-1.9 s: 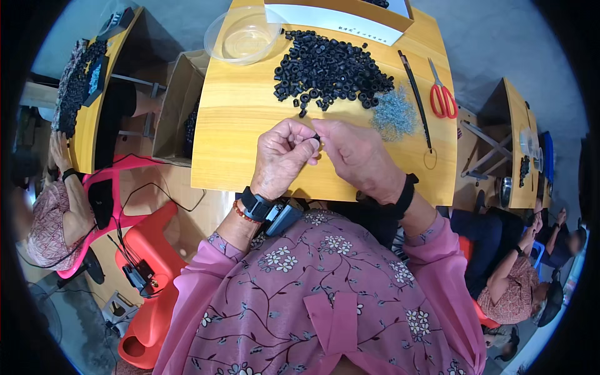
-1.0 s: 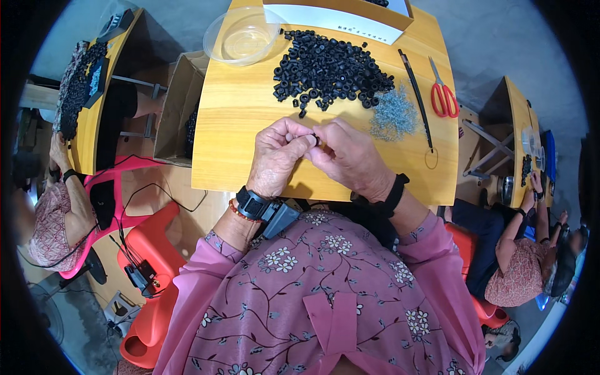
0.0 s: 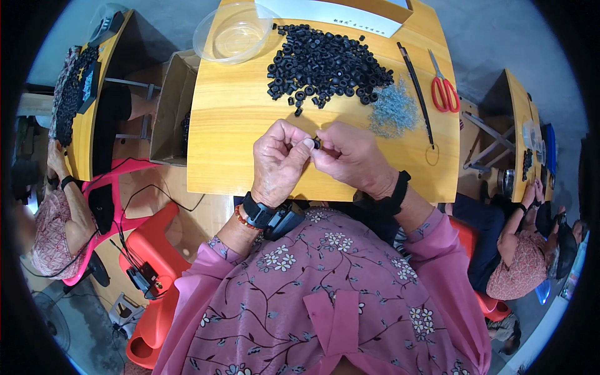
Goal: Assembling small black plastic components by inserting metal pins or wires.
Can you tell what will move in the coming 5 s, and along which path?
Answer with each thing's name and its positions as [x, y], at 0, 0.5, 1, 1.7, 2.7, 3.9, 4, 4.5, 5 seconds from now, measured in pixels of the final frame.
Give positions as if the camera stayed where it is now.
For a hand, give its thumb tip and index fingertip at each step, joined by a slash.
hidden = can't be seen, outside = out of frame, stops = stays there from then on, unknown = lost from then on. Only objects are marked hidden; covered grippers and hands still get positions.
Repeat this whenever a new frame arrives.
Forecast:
black round plastic cap: [316, 142] [314, 139] [312, 144] [309, 137] [307, 137] [307, 132] [308, 132] [308, 134] [308, 129]
left hand: [308, 140]/[305, 141] [309, 140]/[312, 142] [309, 144]/[311, 146] [305, 136]/[308, 139] [306, 136]/[307, 138] [300, 131]/[306, 135] [303, 132]/[308, 138] stops
right hand: [316, 153]/[324, 143] [317, 151]/[326, 142] [314, 154]/[322, 146] [313, 149]/[313, 136] [311, 147]/[312, 134] [310, 146]/[317, 132] [313, 145]/[319, 131] [313, 150]/[318, 137] [312, 144]/[314, 128]

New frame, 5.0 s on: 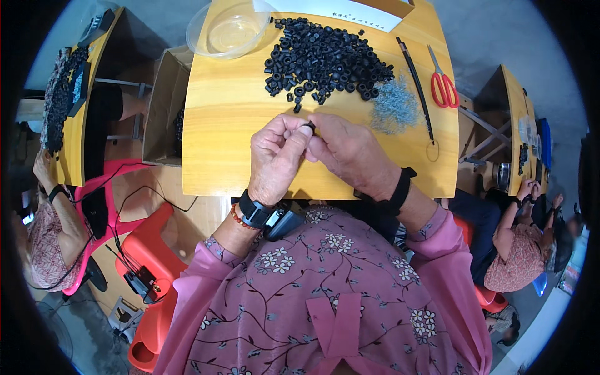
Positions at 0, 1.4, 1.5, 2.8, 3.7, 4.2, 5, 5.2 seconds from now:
black round plastic cap: [309, 127] [309, 133] [309, 133] [313, 141] [310, 139] [316, 143] [315, 136] [316, 138]
left hand: [307, 129]/[311, 132] [303, 127]/[308, 129] [303, 128]/[307, 129] [305, 134]/[310, 137] [298, 131]/[310, 133] [303, 133]/[316, 134] [307, 131]/[320, 137] [309, 134]/[321, 140]
right hand: [313, 143]/[316, 125] [313, 151]/[314, 130] [313, 150]/[315, 129] [324, 141]/[322, 137] [315, 154]/[318, 135] [317, 154]/[318, 135] [319, 149]/[325, 136] [319, 149]/[326, 140]

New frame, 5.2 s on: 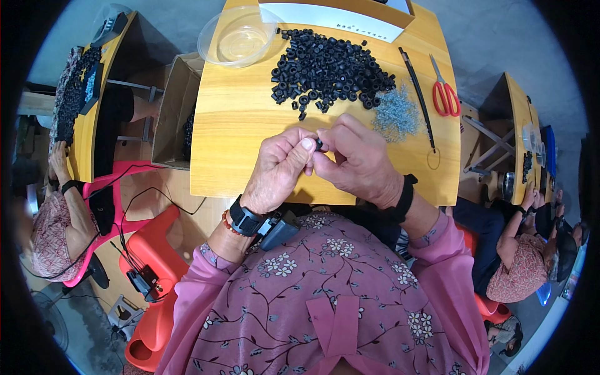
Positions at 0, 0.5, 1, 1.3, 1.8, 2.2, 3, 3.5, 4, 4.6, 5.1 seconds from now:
black round plastic cap: [318, 144] [319, 142] [320, 143] [318, 147] [313, 146] [318, 157] [316, 156] [316, 156] [321, 158] [329, 157] [332, 156]
left hand: [311, 141]/[323, 147] [311, 133]/[322, 145] [309, 138]/[322, 146] [310, 141]/[321, 152] [301, 141]/[315, 147] [310, 156]/[318, 155] [314, 164]/[315, 156] [314, 162]/[314, 156] [318, 163]/[320, 155] [329, 160]/[327, 154] [337, 156]/[331, 153]
right hand: [321, 155]/[326, 146] [320, 150]/[331, 147] [322, 154]/[335, 149] [317, 156]/[329, 150] [317, 157]/[324, 148] [321, 168]/[325, 158] [320, 156]/[318, 168] [328, 158]/[321, 167] [336, 158]/[339, 171] [341, 155]/[347, 166] [342, 153]/[348, 166]

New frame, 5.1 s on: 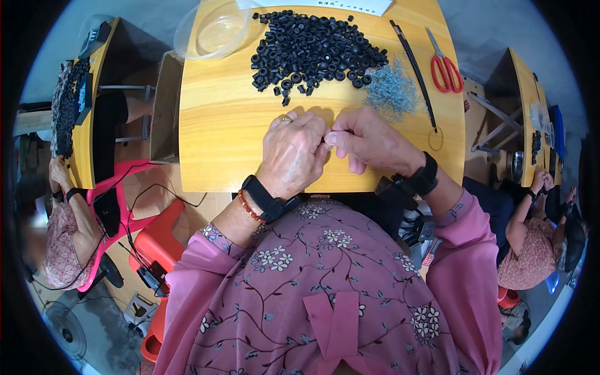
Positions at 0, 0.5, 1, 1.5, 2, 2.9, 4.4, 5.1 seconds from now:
black round plastic cap: [322, 141] [326, 140] [330, 138] [337, 135] [343, 131] [304, 147] stops
left hand: [327, 141]/[320, 139] [331, 139]/[332, 134] [329, 143]/[330, 135] [332, 147]/[333, 119] [326, 138]/[325, 119] [306, 155]/[304, 145] stops
right hand: [332, 137]/[341, 150] [344, 134]/[352, 148] [342, 139]/[348, 151] [337, 132]/[343, 146] [352, 131]/[345, 138] [340, 138]/[336, 130] [345, 137]/[333, 122] [334, 143]/[329, 134]

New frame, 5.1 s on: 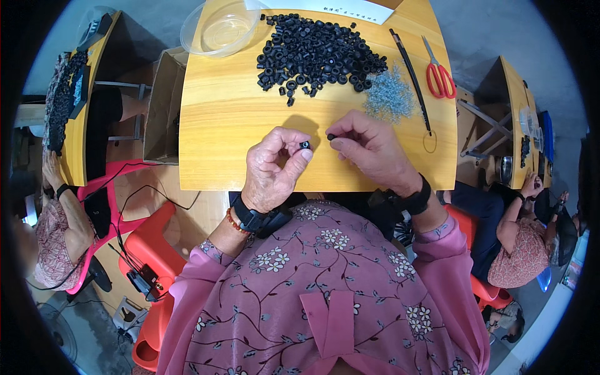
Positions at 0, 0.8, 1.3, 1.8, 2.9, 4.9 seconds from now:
black round plastic cap: [305, 145] [303, 143] [305, 142] [305, 143] [306, 146] [318, 144]
small black plastic insert: [331, 137] [323, 134] [313, 135] [312, 136] [311, 143] [321, 138]
left hand: [308, 153]/[306, 142] [306, 151]/[304, 138] [308, 151]/[303, 139] [311, 152]/[305, 139] [314, 156]/[302, 145] [309, 140]/[316, 138]
right hand: [336, 143]/[331, 134] [330, 140]/[322, 133] [319, 142]/[313, 134] [319, 142]/[313, 136] [321, 150]/[319, 142] [320, 155]/[328, 141]

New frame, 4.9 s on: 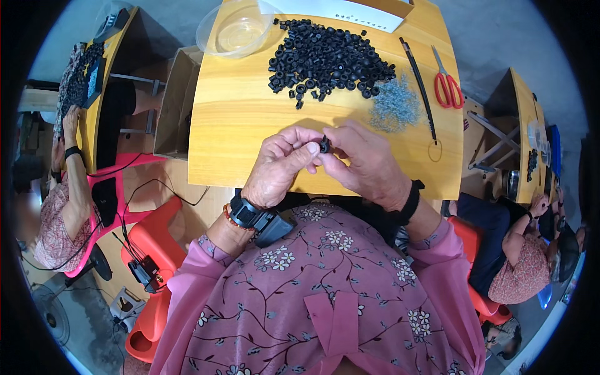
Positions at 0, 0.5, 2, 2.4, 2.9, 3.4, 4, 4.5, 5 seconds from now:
black round plastic cap: [323, 147] [319, 148] [312, 148] [315, 145] [311, 142] [304, 139] [307, 139] [309, 143] [314, 202]
small black plastic insert: [326, 142] [321, 141] hidden hidden hidden [330, 106] stops
small black plastic insert: hidden hidden hidden hidden hidden hidden [317, 96] [337, 144] [349, 205]
left hand: [314, 142]/[321, 141] [310, 141]/[321, 147] [305, 143]/[316, 144] [310, 144]/[317, 142] [305, 140]/[311, 138] [297, 138]/[304, 135] [300, 138]/[307, 137] [302, 142]/[309, 139] [303, 203]/[313, 196]
right hand: [324, 157]/[332, 144] [320, 160]/[325, 144] [315, 156]/[315, 142] [318, 156]/[316, 143] [331, 129]/[328, 131] [336, 106]/[340, 102] [320, 96]/[325, 95] [341, 150]/[337, 136] [356, 212]/[349, 197]

